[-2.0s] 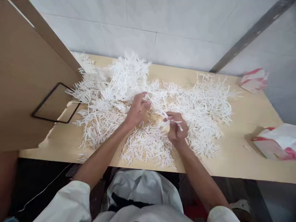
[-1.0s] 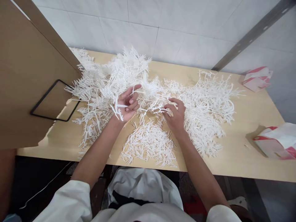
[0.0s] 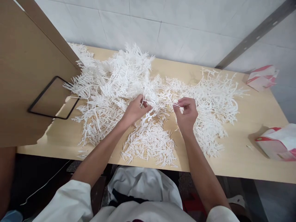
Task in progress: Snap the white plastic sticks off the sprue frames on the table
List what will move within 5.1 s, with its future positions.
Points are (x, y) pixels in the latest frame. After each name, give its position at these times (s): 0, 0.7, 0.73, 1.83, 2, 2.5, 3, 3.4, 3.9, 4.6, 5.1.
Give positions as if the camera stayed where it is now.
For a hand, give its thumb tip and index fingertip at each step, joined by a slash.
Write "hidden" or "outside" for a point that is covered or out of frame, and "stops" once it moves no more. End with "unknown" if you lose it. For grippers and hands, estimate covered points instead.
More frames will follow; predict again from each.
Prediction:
white plastic sprue frame with sticks: (160, 102) (154, 102) (154, 102) (157, 104) (155, 104) (161, 104) (167, 102) (160, 104) (162, 104) (180, 98) (249, 79)
large tangled heap of white plastic sprues: (111, 80) (111, 80) (111, 80) (111, 80) (111, 80) (111, 80) (112, 79) (112, 81) (112, 81) (117, 81) (107, 79)
left hand: (151, 108)/(146, 105) (144, 90)/(148, 100) (143, 89)/(148, 98) (160, 108)/(159, 108) (149, 96)/(150, 101) (157, 112)/(161, 99) (150, 100)/(150, 93) (150, 104)/(151, 95) (160, 112)/(161, 109) (152, 106)/(156, 100) (139, 97)/(146, 91)
right hand: (176, 104)/(179, 106) (151, 119)/(150, 109) (151, 118)/(150, 110) (158, 112)/(157, 115) (152, 117)/(153, 106) (169, 109)/(167, 104) (177, 107)/(178, 105) (166, 109)/(166, 101) (161, 115)/(163, 104) (191, 100)/(191, 101) (234, 93)/(239, 88)

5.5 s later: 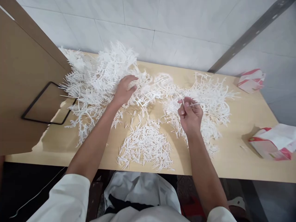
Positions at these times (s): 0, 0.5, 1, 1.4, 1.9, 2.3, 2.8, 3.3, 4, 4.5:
white plastic sprue frame with sticks: (169, 89) (163, 99) (159, 98) (156, 103) (156, 109) (155, 110) (156, 111) (154, 111) (156, 112) (163, 113)
left hand: (137, 86)/(138, 80) (153, 98)/(149, 92) (151, 104)/(145, 93) (161, 116)/(154, 105) (157, 110)/(156, 111) (158, 108)/(156, 110) (158, 111)/(154, 113) (158, 109)/(155, 112) (158, 113)/(158, 114) (161, 113)/(162, 115)
right hand: (186, 103)/(185, 99) (177, 109)/(176, 106) (184, 102)/(181, 113) (161, 106)/(160, 104) (160, 109)/(160, 104) (157, 110)/(156, 107) (160, 108)/(157, 104) (157, 111)/(157, 110) (158, 111)/(157, 109) (176, 102)/(174, 102)

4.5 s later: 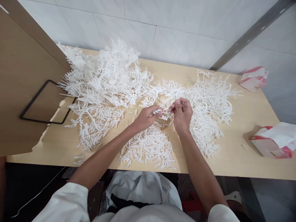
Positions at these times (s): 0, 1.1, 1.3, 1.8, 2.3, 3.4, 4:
white plastic sprue frame with sticks: (165, 112) (164, 111) (163, 112) (161, 115) (157, 114) (161, 112) (161, 113)
left hand: (163, 112)/(164, 113) (164, 112)/(164, 110) (163, 111)/(165, 109) (162, 111)/(162, 111) (150, 102)/(150, 104) (152, 106)/(156, 106) (160, 111)/(158, 114)
right hand: (178, 101)/(176, 101) (165, 109)/(167, 110) (162, 110)/(162, 111) (162, 111)/(163, 116) (162, 111)/(161, 117) (164, 108)/(164, 114) (159, 114)/(159, 113)

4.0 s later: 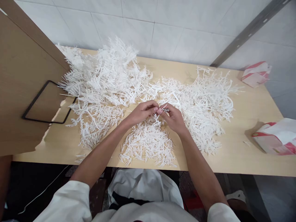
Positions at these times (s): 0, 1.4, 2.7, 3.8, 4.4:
left hand: (159, 109)/(157, 112) (155, 108)/(158, 106) (159, 106)/(159, 100) (150, 102)/(153, 97) (154, 105)/(153, 108)
right hand: (158, 112)/(159, 111) (160, 107)/(157, 105) (159, 108)/(161, 109) (159, 109)/(158, 111) (154, 115)/(153, 115)

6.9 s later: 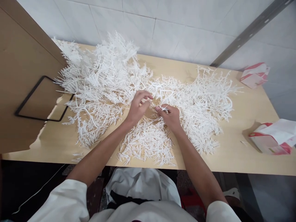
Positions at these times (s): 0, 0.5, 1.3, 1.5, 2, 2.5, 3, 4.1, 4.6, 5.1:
white plastic sprue frame with sticks: (161, 109) (158, 109) (157, 108) (156, 109) (157, 107) (157, 109) (157, 113) (158, 108) (164, 110) (167, 106)
left hand: (150, 101)/(153, 100) (156, 105)/(156, 109) (155, 106)/(154, 109) (154, 103)/(152, 108) (155, 103)/(158, 104) (156, 106)/(155, 107) (153, 105)/(152, 108) (145, 99)/(148, 96) (165, 116)/(159, 119) (159, 104)/(157, 106)
right hand: (156, 108)/(158, 114) (154, 111)/(156, 117) (154, 109)/(156, 110) (155, 112)/(155, 114) (158, 107)/(156, 109) (155, 111)/(155, 112) (154, 113)/(154, 117) (159, 110)/(158, 113) (165, 104)/(164, 102) (163, 106)/(167, 105)

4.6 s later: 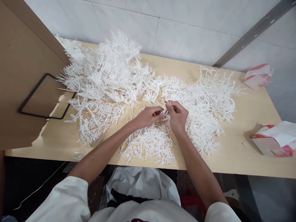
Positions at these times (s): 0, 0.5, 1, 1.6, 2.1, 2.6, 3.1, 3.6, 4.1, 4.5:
left hand: (167, 116)/(160, 119) (161, 104)/(159, 106) (159, 106)/(158, 107) (158, 108)/(158, 110) (157, 103)/(160, 105) (158, 108)/(158, 110) (157, 109)/(156, 110) (156, 107)/(158, 111) (153, 100)/(154, 102) (160, 107)/(162, 105)
right hand: (167, 104)/(166, 102) (166, 105)/(169, 105) (158, 110)/(163, 110) (157, 112)/(158, 115) (160, 108)/(159, 109) (159, 109)/(157, 111) (159, 111)/(158, 113) (157, 111)/(158, 113) (165, 104)/(164, 106) (161, 108)/(160, 107)

